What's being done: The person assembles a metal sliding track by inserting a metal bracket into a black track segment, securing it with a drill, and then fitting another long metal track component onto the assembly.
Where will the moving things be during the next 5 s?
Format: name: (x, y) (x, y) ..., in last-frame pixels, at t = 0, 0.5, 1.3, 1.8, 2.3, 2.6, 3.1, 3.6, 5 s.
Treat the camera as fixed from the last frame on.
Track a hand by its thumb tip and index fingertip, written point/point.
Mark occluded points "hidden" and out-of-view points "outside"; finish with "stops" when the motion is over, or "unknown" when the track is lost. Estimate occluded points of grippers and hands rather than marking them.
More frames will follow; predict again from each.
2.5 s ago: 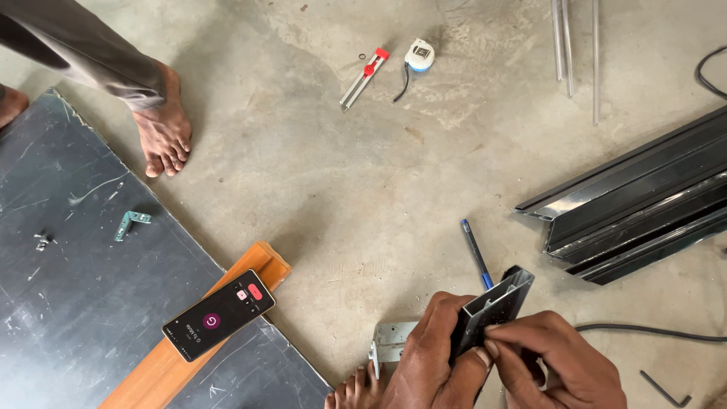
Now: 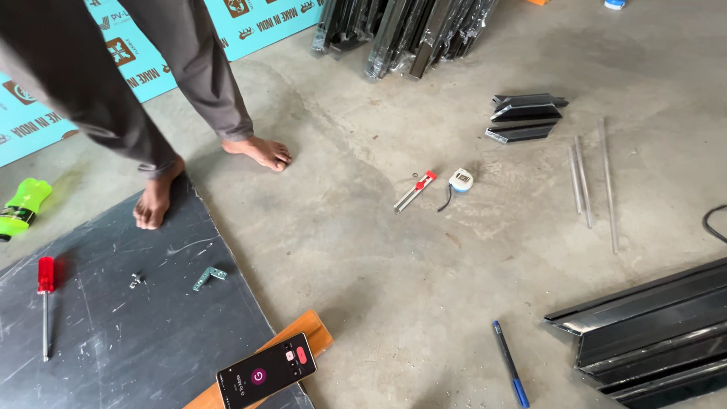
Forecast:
short black mitred track segment with drilled hole: hidden hidden (449, 388) (446, 388) (449, 392) (444, 395) (449, 401) outside (558, 401)

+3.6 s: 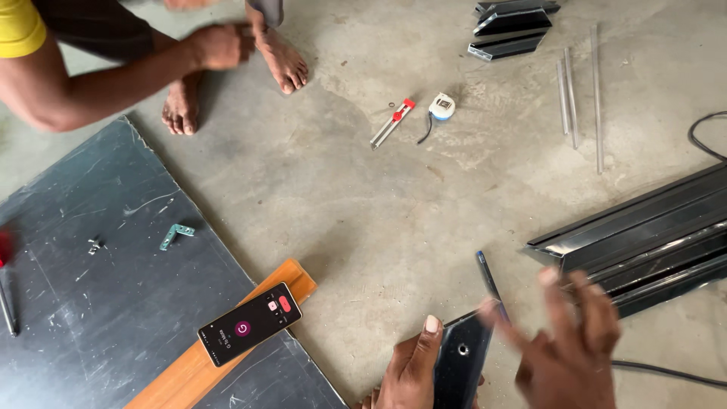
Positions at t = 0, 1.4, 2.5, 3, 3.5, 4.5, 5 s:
short black mitred track segment with drilled hole: (461, 364) (547, 327) (570, 325) (571, 325) (577, 325) (592, 330) (609, 338)
grey metal bracket jig with holes: hidden (427, 356) (482, 329) (479, 328) (482, 334) (478, 346) (478, 346)
left hand: (424, 315)/(468, 344) (413, 360)/(400, 329) (431, 319)/(412, 312) (429, 318)/(410, 308) (444, 341)/(424, 315) (453, 373)/(442, 336) (425, 371)/(417, 348)
right hand: (522, 335)/(487, 313) (596, 311)/(559, 308) (595, 301)/(574, 306) (602, 300)/(577, 304) (614, 302)/(566, 293) (636, 323)/(594, 292) (643, 333)/(610, 297)

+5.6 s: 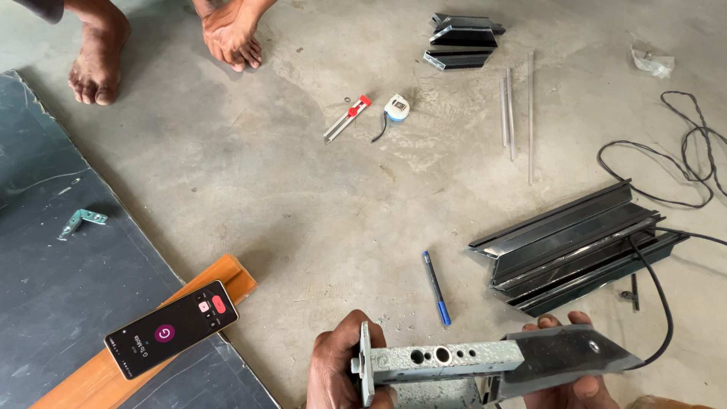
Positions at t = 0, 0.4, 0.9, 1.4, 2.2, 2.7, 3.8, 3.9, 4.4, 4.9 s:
short black mitred track segment with drilled hole: (561, 357) (563, 357) (562, 353) (531, 386) (434, 380) (419, 373) (421, 375) (419, 375) (463, 363) (521, 379)
grey metal bracket jig with holes: (441, 361) (440, 363) (441, 354) (461, 392) (398, 380) (386, 388) (387, 395) (386, 394) (378, 397) (368, 403)
left hand: (385, 381)/(366, 361) (371, 388)/(365, 364) (413, 378)/(393, 345) (417, 383)/(416, 363) (385, 407)/(376, 365) outside/(360, 382) outside/(355, 381) outside/(357, 378) outside/(350, 399) outside/(339, 400)
right hand: (584, 370)/(572, 316) (580, 372)/(580, 316) (575, 362)/(571, 319) (507, 342)/(485, 338) (429, 392)/(427, 354) (422, 388)/(420, 353) (445, 374)/(446, 361) (444, 374)/(446, 361) (499, 353)/(500, 343) (559, 363)/(570, 365)

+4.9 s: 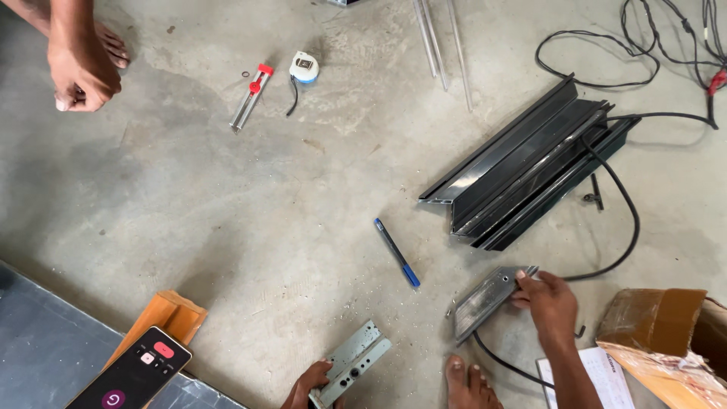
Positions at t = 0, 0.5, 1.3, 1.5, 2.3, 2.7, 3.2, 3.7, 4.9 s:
short black mitred track segment with drilled hole: (488, 302) (474, 311) (474, 311) (474, 311) (474, 311) (480, 318) (481, 333) (392, 389) (529, 328)
grey metal bracket jig with holes: (351, 366) (342, 363) (306, 347) (288, 358) outside stops
long black mitred track segment: (503, 144) (499, 145) (506, 202) (512, 243) (287, 277) (185, 268) (97, 349) (126, 357) (479, 279)
left hand: (340, 388)/(323, 370) (326, 384)/(316, 371) (300, 378)/(293, 342) outside/(285, 334) outside/(359, 340) (356, 365)/(322, 304) (359, 355)/(318, 305) (358, 340)/(319, 296) outside/(275, 354)
right hand: (523, 272)/(535, 269) (484, 189)/(462, 159) (492, 239)/(468, 214) (462, 291)/(446, 280) (508, 316)/(460, 291) (498, 318)/(515, 297) (472, 334)/(488, 311) outside/(389, 365) (467, 287)/(462, 267)

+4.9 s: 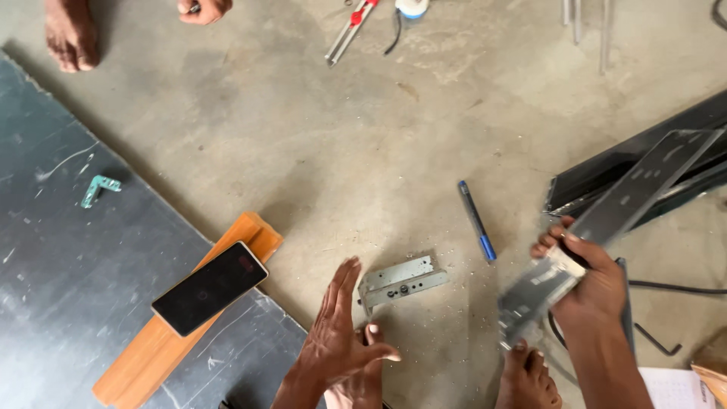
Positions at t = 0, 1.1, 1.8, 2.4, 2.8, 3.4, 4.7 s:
grey metal bracket jig with holes: (401, 284) (359, 315) (315, 324) (319, 335) (329, 332) (395, 338) (389, 349)
long black mitred track segment: (602, 227) (561, 212) (542, 212) (536, 216) (568, 238) (589, 182) (517, 187)
left hand: (401, 347)/(358, 263) (387, 336)/(366, 309) (384, 351)/(357, 337) (382, 362)/(356, 333) (387, 367)/(364, 314) (431, 385)/(400, 331) (414, 351)/(403, 304)
right hand: (568, 242)/(563, 221) (558, 188)/(542, 195) (543, 178)/(525, 187) (533, 184)/(518, 193) (579, 197)/(573, 184) (573, 205)/(560, 166) (489, 232)/(477, 200)

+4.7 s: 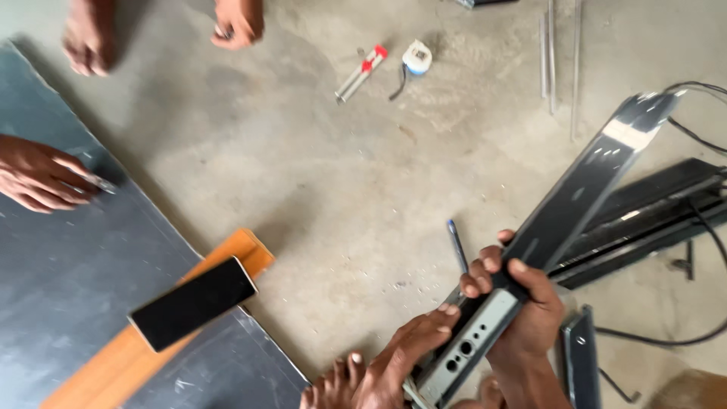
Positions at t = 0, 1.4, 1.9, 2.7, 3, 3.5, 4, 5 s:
grey metal bracket jig with holes: (466, 347) (396, 331) (394, 334) (402, 338) (390, 328) (378, 342) (380, 342) (372, 347)
long black mitred track segment: (551, 227) (505, 292) (497, 286) (497, 287) (470, 257) (449, 251) (448, 247) (395, 241)
left hand: (447, 373)/(438, 325) (379, 362)/(379, 315) (376, 363)/(371, 320) (388, 379)/(380, 324) (380, 366)/(364, 333) (416, 335)/(379, 323) (408, 278)/(408, 328) (361, 274)/(391, 317)
right hand: (521, 267)/(507, 238) (501, 292)/(498, 288) (495, 290)/(493, 285) (488, 295)/(485, 285) (466, 267)/(461, 256) (449, 255)/(445, 243) (445, 257)/(441, 244) outside

